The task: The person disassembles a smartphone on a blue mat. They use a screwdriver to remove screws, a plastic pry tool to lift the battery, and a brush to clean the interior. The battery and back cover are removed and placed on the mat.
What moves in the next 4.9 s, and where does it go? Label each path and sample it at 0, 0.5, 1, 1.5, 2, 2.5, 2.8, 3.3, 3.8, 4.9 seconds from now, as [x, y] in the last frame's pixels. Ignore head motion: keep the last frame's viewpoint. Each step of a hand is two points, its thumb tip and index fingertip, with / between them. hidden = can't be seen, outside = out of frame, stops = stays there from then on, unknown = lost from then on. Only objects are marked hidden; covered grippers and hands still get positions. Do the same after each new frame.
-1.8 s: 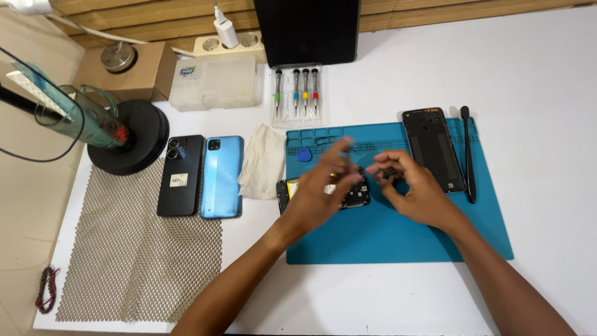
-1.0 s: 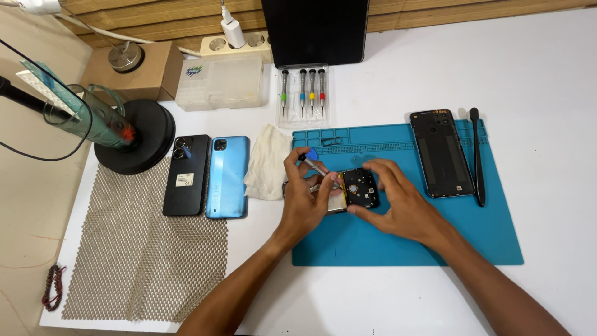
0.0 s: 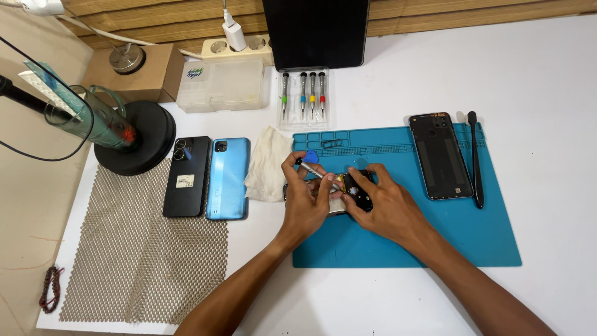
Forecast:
silver screwdriver with orange band: [322, 176] [317, 175] [313, 172] [312, 172] [312, 172] [311, 172] [311, 172] [311, 172] [311, 172] [331, 147]
left hand: [331, 177]/[308, 152] [328, 173]/[302, 151] [325, 168]/[295, 148] [324, 168]/[295, 149] [324, 168]/[296, 149] [324, 168]/[296, 148] [325, 169]/[296, 149] [325, 170]/[298, 148] [325, 170]/[296, 148] [343, 152]/[317, 120]
right hand: [346, 202]/[351, 170] [344, 198]/[350, 169] [343, 193]/[349, 170] [341, 195]/[347, 169] [343, 188]/[345, 172] [342, 189]/[345, 172] [341, 188]/[345, 173] [344, 201]/[361, 170] [345, 203]/[367, 169] [350, 208]/[370, 181]

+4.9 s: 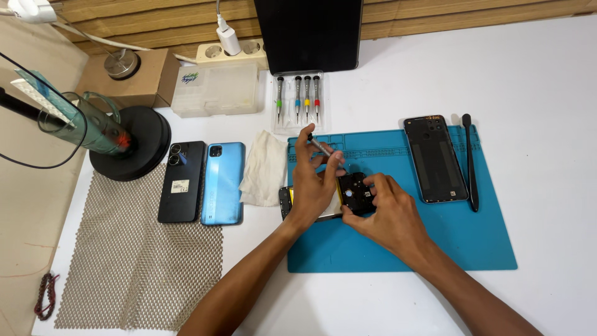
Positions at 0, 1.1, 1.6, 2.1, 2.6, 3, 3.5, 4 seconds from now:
silver screwdriver with orange band: [325, 151] [312, 155] [321, 168] stops
small black motherboard cover: [357, 193] [356, 192] [354, 193] [352, 191] [354, 175] [348, 161] [350, 160] [386, 157]
left hand: [338, 156]/[312, 124] [315, 164]/[312, 148] [336, 193]/[346, 176] [328, 194]/[341, 175] [333, 184]/[338, 177] [335, 175]/[334, 169] [337, 172]/[336, 161] [341, 175]/[340, 160]
right hand: [346, 212]/[366, 185] [346, 217]/[370, 171] [342, 203]/[363, 173] [339, 201]/[362, 171] [360, 183]/[353, 174] [359, 170]/[358, 167] [372, 165]/[360, 154] [393, 157]/[397, 147]

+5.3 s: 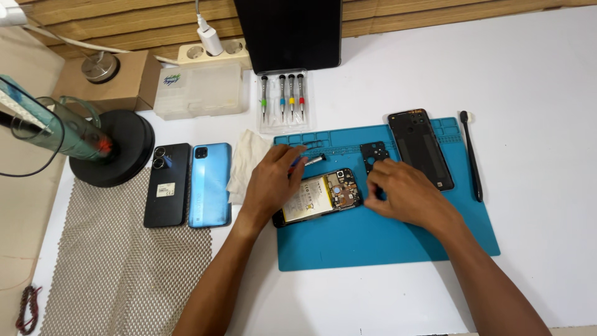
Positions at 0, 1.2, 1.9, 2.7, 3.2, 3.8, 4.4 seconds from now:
opened smartphone with exposed battery: [317, 196] [331, 186] [333, 181] [341, 184] [344, 183] [388, 174] [376, 169]
black toothbrush: [472, 156] [472, 156] [472, 156] [472, 156] [472, 156] [487, 146] [476, 117]
left hand: [304, 162]/[304, 149] [323, 204]/[315, 185] [330, 198]/[320, 179] [339, 198]/[334, 166] [341, 194]/[336, 168] [383, 182]/[379, 159] [371, 177]/[368, 152]
right hand: [370, 200]/[377, 198] [356, 191]/[356, 178] [361, 187]/[363, 172] [366, 169]/[367, 146] [364, 168]/[363, 153] [453, 148]/[470, 145] [449, 125]/[449, 116]

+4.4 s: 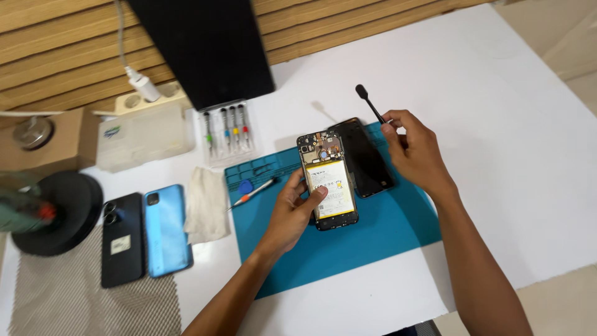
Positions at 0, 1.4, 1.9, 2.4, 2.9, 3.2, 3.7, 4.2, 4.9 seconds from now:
opened smartphone with exposed battery: [327, 180] [298, 206] [300, 209] [298, 208] [303, 210] [298, 209] [301, 210] [293, 207] [295, 207]
black toothbrush: [384, 123] [340, 165] [330, 170] [353, 168] [331, 172] [349, 168] [327, 180] [348, 174] [337, 175]
left hand: [325, 189]/[319, 166] [290, 210]/[290, 191] [294, 213]/[295, 194] [289, 211]/[291, 192] [297, 215]/[297, 197] [290, 210]/[292, 193] [294, 212]/[295, 194] [287, 208]/[287, 190] [288, 208]/[289, 190]
right hand: [383, 129]/[383, 120] [345, 175]/[332, 163] [336, 178]/[322, 164] [357, 172]/[350, 162] [334, 178]/[324, 166] [352, 174]/[348, 163] [332, 186]/[324, 175] [351, 181]/[348, 171] [341, 181]/[337, 170]

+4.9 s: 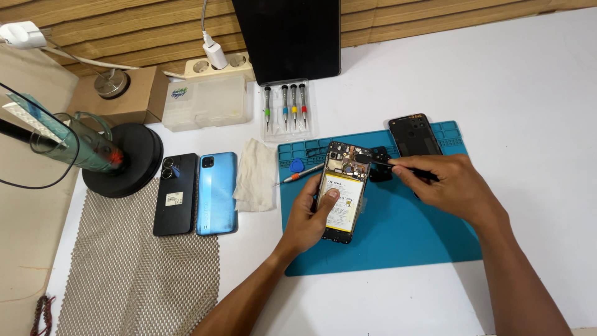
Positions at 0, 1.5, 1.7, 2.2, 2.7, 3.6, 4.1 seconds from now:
opened smartphone with exposed battery: [343, 192] [343, 192] [343, 191] [333, 185] [329, 183] [323, 182] [322, 181]
black toothbrush: [398, 167] [365, 181] [365, 171] [368, 187] [368, 194] [383, 194] [382, 182]
left hand: [337, 192]/[338, 175] [340, 196]/[338, 184] [340, 194]/[338, 180] [313, 191]/[325, 173] [305, 181]/[322, 171] [315, 179]/[320, 170] [315, 179]/[320, 171]
right hand: [398, 174]/[395, 162] [368, 195]/[362, 179] [367, 184]/[366, 167] [367, 194]/[367, 185] [370, 203]/[368, 193] [376, 201]/[382, 197] [378, 187]/[378, 181]

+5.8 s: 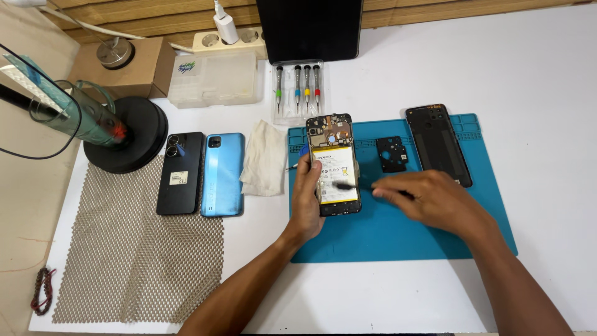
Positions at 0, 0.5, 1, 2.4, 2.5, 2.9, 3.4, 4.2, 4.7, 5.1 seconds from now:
opened smartphone with exposed battery: [334, 165] [335, 166] [341, 161] [363, 195] stops
small black motherboard cover: [392, 154] [392, 154] [392, 154] [392, 154] [392, 154] [392, 154] [392, 154] [392, 154] [397, 148] [407, 113]
black toothbrush: [379, 190] [374, 195] [442, 131] [514, 122] stops
black phone back cover: [438, 146] [438, 146] [438, 146] [438, 143] [439, 143] [440, 130] [397, 88] [388, 93] stops
left hand: [316, 163]/[326, 153] [314, 164]/[327, 152] [339, 172]/[336, 145] [354, 194]/[369, 170] [354, 194]/[370, 170] [353, 194]/[369, 170] [354, 195]/[370, 173] stops
right hand: [379, 199]/[377, 193] [375, 204]/[373, 196] [440, 134]/[434, 132] [458, 145]/[463, 147] [458, 148]/[463, 145] [463, 135]/[462, 133] [419, 89]/[418, 89] [391, 138]/[412, 126] [384, 162]/[411, 134] [397, 136]/[407, 100]

